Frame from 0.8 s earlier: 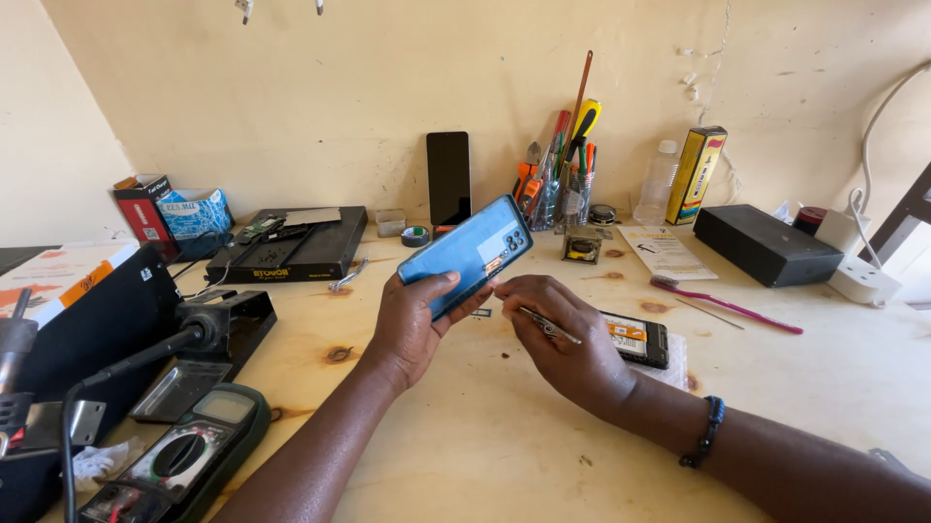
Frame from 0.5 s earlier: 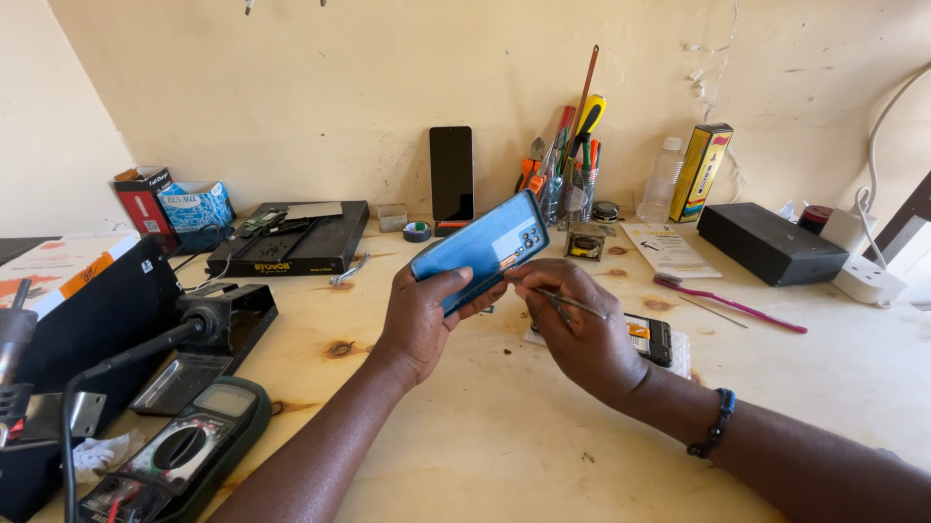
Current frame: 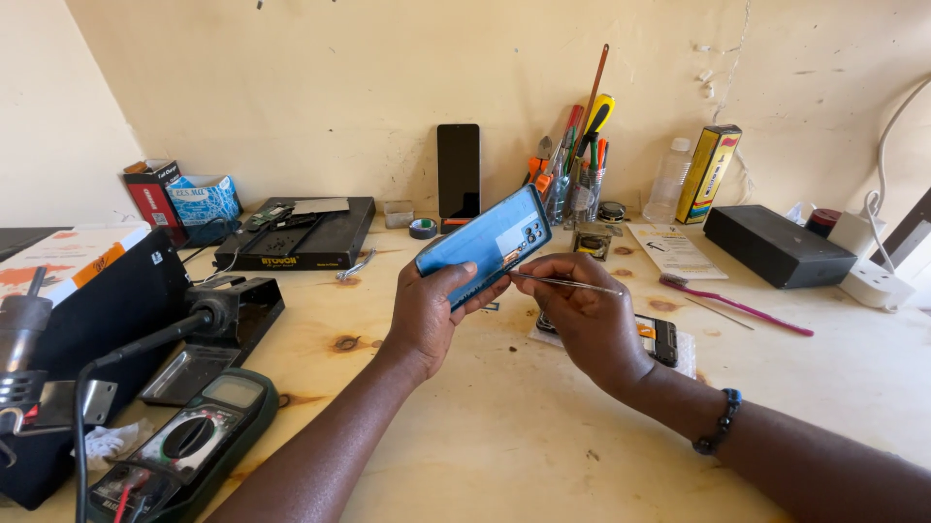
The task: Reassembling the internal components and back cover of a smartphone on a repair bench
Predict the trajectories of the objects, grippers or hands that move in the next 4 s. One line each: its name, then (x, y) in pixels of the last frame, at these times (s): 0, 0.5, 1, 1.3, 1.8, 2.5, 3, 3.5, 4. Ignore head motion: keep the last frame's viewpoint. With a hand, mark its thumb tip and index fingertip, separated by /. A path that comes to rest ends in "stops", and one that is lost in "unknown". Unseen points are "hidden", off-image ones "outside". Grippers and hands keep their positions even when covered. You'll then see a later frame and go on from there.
blue phone back cover: (484, 245) (480, 254) (483, 256) (484, 256) (484, 257) (482, 251) (483, 254) (438, 236) (498, 246)
thin metal tweezers: (567, 283) (568, 268) (568, 269) (568, 269) (569, 270) (580, 259) (579, 260) (615, 236) hidden
left hand: (477, 265)/(474, 233) (476, 269)/(469, 241) (477, 274)/(472, 241) (478, 276)/(473, 240) (479, 274)/(473, 237) (477, 270)/(472, 234) (475, 274)/(471, 235) (423, 247)/(406, 236) (458, 251)/(450, 247)
right hand: (529, 284)/(536, 276) (535, 276)/(542, 268) (532, 277)/(540, 269) (532, 278)/(540, 271) (533, 278)/(540, 270) (545, 263)/(554, 258) (544, 262)/(552, 259) (591, 238)/(582, 234) (556, 237)/(553, 234)

